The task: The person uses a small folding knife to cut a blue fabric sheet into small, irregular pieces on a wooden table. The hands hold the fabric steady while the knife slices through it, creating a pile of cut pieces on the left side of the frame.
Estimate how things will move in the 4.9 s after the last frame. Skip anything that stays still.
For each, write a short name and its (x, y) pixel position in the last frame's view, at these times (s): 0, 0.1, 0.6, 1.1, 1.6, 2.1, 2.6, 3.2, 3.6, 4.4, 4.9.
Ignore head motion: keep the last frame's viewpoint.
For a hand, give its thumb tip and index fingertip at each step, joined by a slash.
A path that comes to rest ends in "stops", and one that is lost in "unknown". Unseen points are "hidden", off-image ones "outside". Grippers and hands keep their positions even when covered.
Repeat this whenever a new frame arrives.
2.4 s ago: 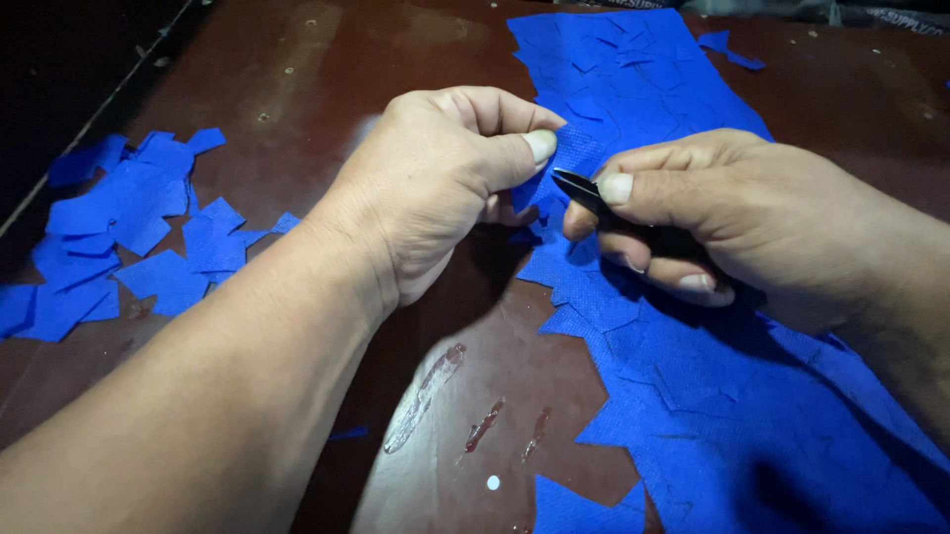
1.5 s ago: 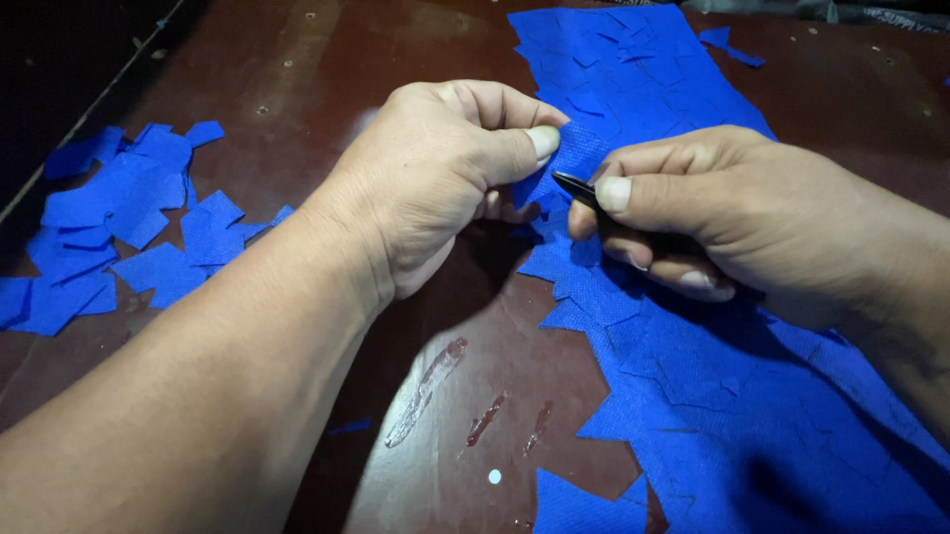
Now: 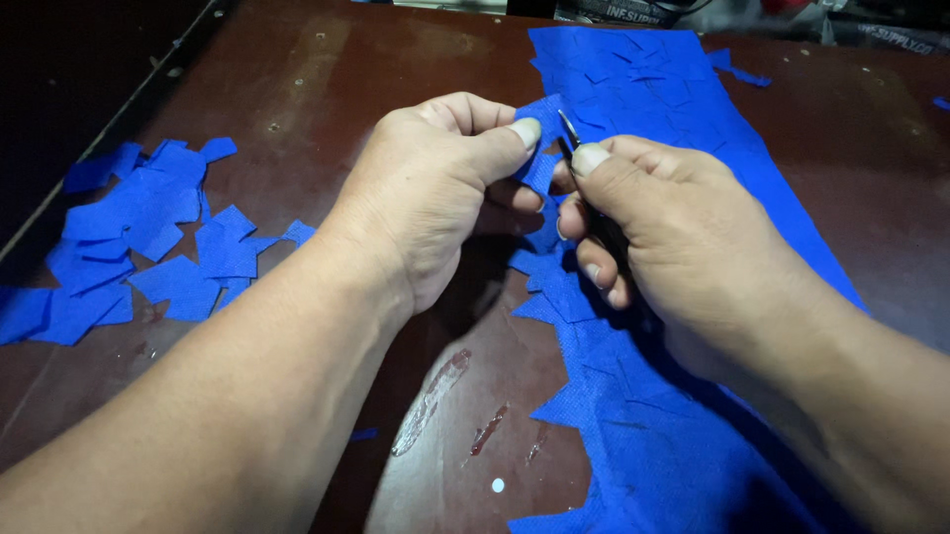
large blue fabric sheet: (653, 319) (653, 318) (650, 321) (639, 322) (695, 281) stops
black thread snips: (601, 220) (602, 222) (605, 225) (613, 223) (644, 216) (632, 236) (644, 228) (794, 254) (803, 252) (801, 247) (803, 230)
small blue fabric patch: (537, 141) (545, 151) (552, 157) (555, 155) (539, 163) (161, 181) (162, 194) stops
forked blue fabric scrap: (300, 233) (300, 233) (300, 233) (300, 233) (300, 233) (300, 233) (300, 233) (300, 233) (317, 244) (403, 151) (403, 151)
left hand: (539, 128)/(527, 138) (546, 132)/(538, 143) (555, 134)/(537, 149) (553, 136)/(539, 150) (527, 152)/(544, 122) (147, 176)/(138, 149) (568, 304)/(529, 220) (606, 293)/(553, 201) (514, 350)/(410, 254) (617, 332)/(574, 211) (593, 282)/(557, 229)
right hand: (577, 153)/(557, 185) (575, 149)/(572, 196) (578, 147)/(580, 207) (584, 153)/(574, 176) (637, 139)/(588, 168) (610, 158)/(578, 175) (647, 137)/(582, 166) (749, 268)/(761, 210) (757, 271)/(769, 214) (764, 267)/(767, 210) (764, 256)/(764, 218)

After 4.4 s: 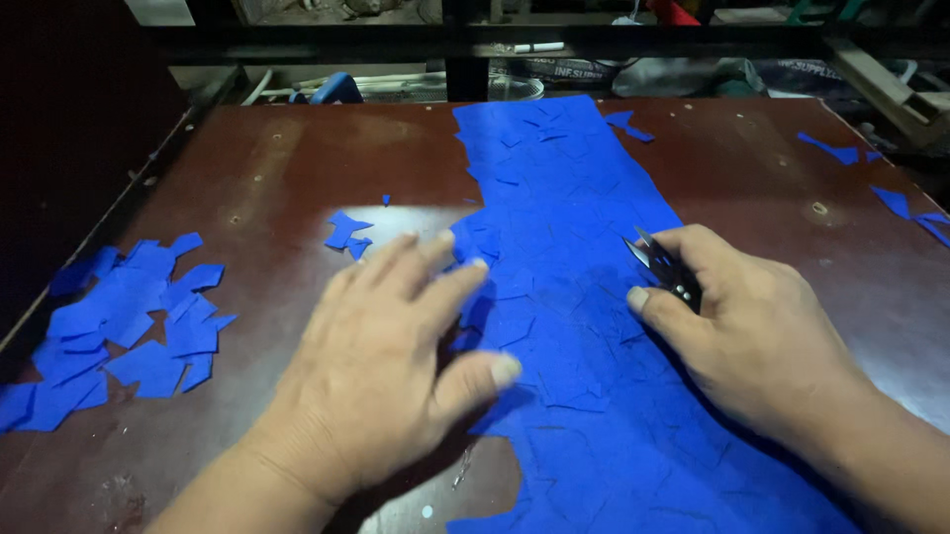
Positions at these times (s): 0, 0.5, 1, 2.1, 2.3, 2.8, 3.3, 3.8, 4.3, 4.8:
large blue fabric sheet: (594, 319) (594, 319) (590, 298) (636, 277) (640, 278) (656, 297) (648, 295) (640, 265) (634, 244) (599, 201)
black thread snips: (671, 276) (674, 262) (679, 261) (708, 259) (713, 264) (728, 267) (709, 255) (726, 227) (725, 213) (700, 262)
bent blue fabric strip: hidden hidden hidden hidden hidden hidden (544, 278) (522, 277) (551, 384) (551, 384)
left hand: (514, 365)/(480, 267) (504, 324)/(476, 282) (497, 238)/(458, 219) (486, 236)/(473, 232) (539, 254)/(531, 202) (501, 253)/(479, 247) (478, 222)/(486, 230) (530, 195)/(512, 229) (529, 187)/(518, 201) (547, 187)/(537, 188)
right hand: (642, 296)/(646, 248) (645, 286)/(648, 254) (647, 286)/(655, 254) (709, 274)/(681, 246) (719, 279)/(680, 249) (731, 283)/(693, 253) (709, 270)/(678, 241) (715, 229)/(691, 204) (712, 204)/(684, 181) (718, 159)/(630, 223)

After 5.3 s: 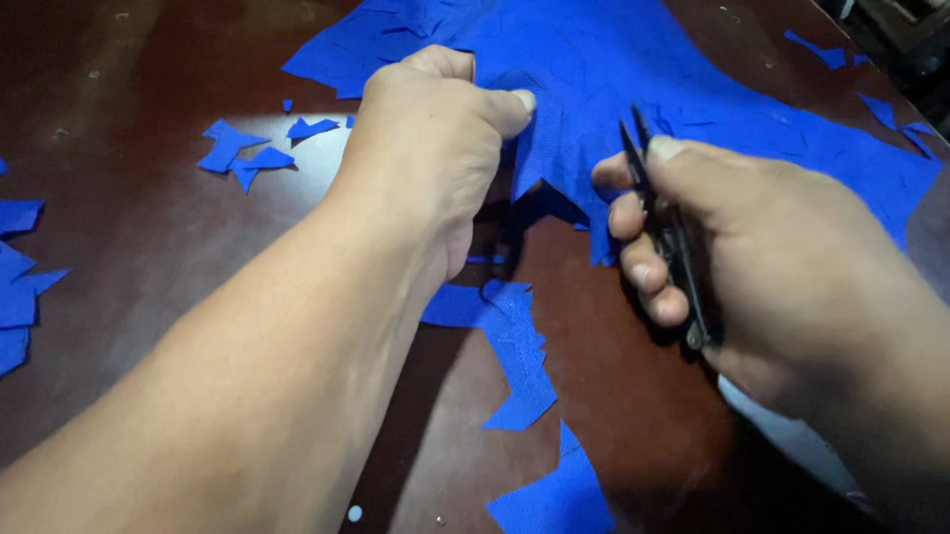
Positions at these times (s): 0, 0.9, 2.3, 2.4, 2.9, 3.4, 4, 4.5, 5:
large blue fabric sheet: (594, 89) (590, 91) (561, 94) (561, 93) (555, 87) (538, 63) stops
black thread snips: (668, 234) (643, 251) (627, 240) stops
left hand: (535, 98)/(509, 87) (531, 86)/(492, 82) (562, 130)/(483, 100) (562, 128)/(488, 98) (558, 130)/(493, 101) (557, 105)/(482, 103) (562, 111)/(485, 110) (560, 111)/(491, 112) (565, 113)/(512, 96)
right hand: (655, 144)/(606, 181) (609, 172)/(567, 210) (604, 166)/(570, 190) (605, 160)/(575, 191) (598, 161)/(568, 195) (596, 161)/(570, 195) (602, 161)/(585, 195) (596, 160)/(591, 206) (595, 159)/(595, 205)

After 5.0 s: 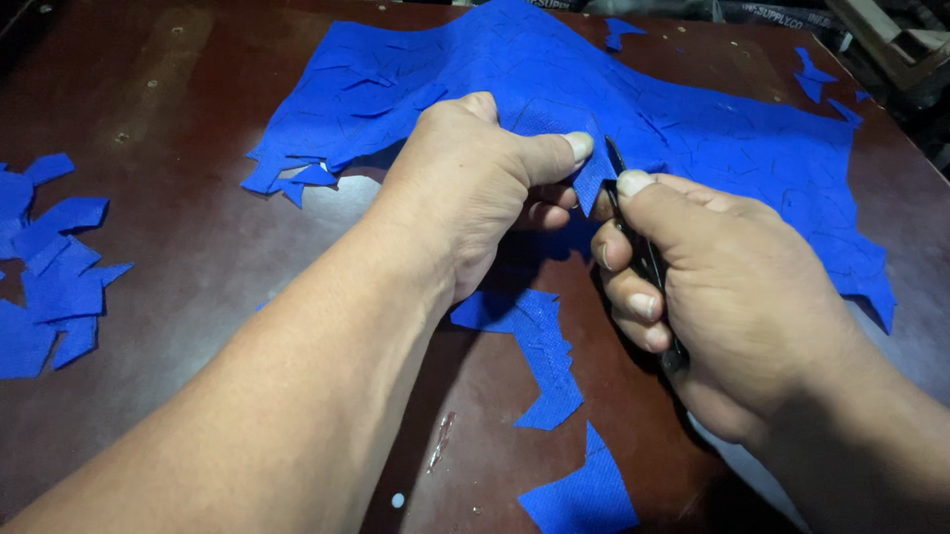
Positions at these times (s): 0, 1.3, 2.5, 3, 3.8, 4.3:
black thread snips: (643, 255) (633, 242) (627, 237) stops
left hand: (594, 139)/(542, 120) (583, 115)/(547, 140) (581, 111)/(530, 130) stops
right hand: (621, 182)/(620, 223) (613, 160)/(608, 220) (610, 152)/(605, 210) stops

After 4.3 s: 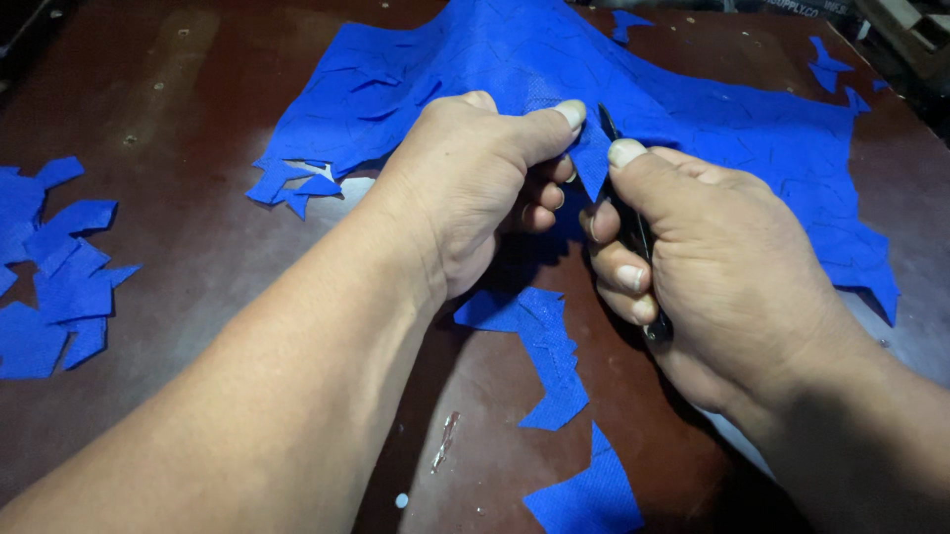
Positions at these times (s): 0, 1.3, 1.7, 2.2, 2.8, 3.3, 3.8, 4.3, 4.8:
large blue fabric sheet: (572, 80) (543, 89) (559, 90) (560, 85) (564, 87) (568, 89) (575, 90) (569, 92) (602, 106)
black thread snips: (632, 228) (761, 102) (675, 213) (667, 214) (646, 225) (637, 213) (631, 211) (702, 206) (672, 177)
left hand: (584, 108)/(537, 128) (579, 122)/(530, 123) (572, 118)/(534, 125) (574, 117)/(534, 120) (564, 107)/(525, 120) (563, 117)/(541, 131) (564, 127)/(556, 141) (564, 122)/(536, 132) (535, 143)/(514, 136)
right hand: (615, 141)/(610, 212) (731, 29)/(662, 78) (649, 144)/(609, 183) (633, 147)/(602, 204) (614, 153)/(579, 213) (611, 136)/(607, 185) (606, 137)/(607, 180) (673, 134)/(628, 188) (673, 131)/(634, 165)

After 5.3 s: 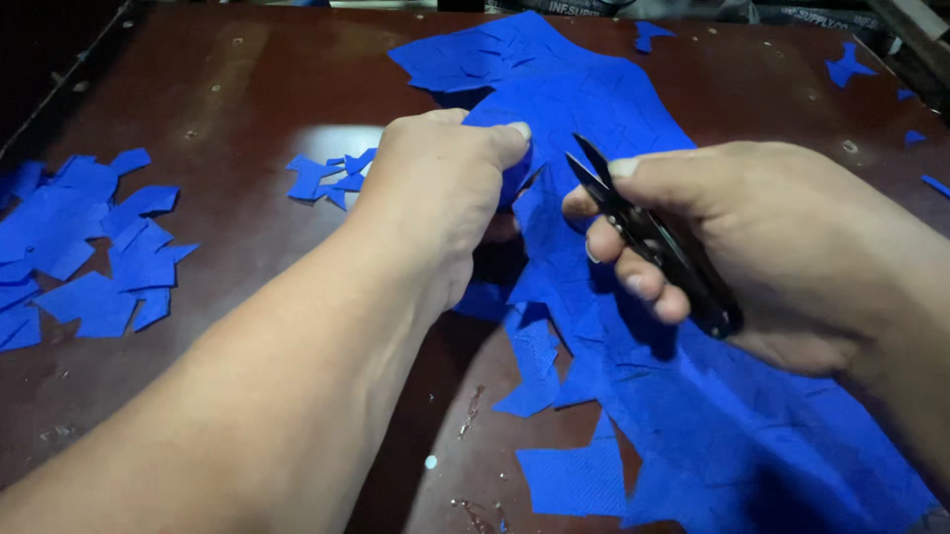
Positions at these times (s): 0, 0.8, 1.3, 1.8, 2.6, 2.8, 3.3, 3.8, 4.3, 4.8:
large blue fabric sheet: (616, 282) (579, 288) (580, 292) (575, 297) (566, 296) (564, 295) (563, 302) stops
black thread snips: (650, 237) (613, 239) (607, 235) (593, 241) (584, 237) (581, 225) (568, 227) (563, 225) (562, 227) (555, 216)
left hand: (530, 134)/(505, 148) (501, 151)/(458, 153) (494, 117)/(486, 136) (501, 123)/(477, 134) (489, 122)/(462, 132) (492, 133)/(465, 141) (493, 155)/(459, 153) (486, 138)/(457, 151) (485, 123)/(442, 152) (485, 129)/(448, 155)
right hand: (622, 168)/(573, 218) (580, 172)/(539, 230) (569, 170)/(537, 231) (559, 173)/(523, 234) (547, 166)/(513, 223) (548, 159)/(512, 214) (524, 168)/(502, 211) (518, 164)/(502, 207) (521, 166)/(503, 208) (514, 161)/(527, 199)

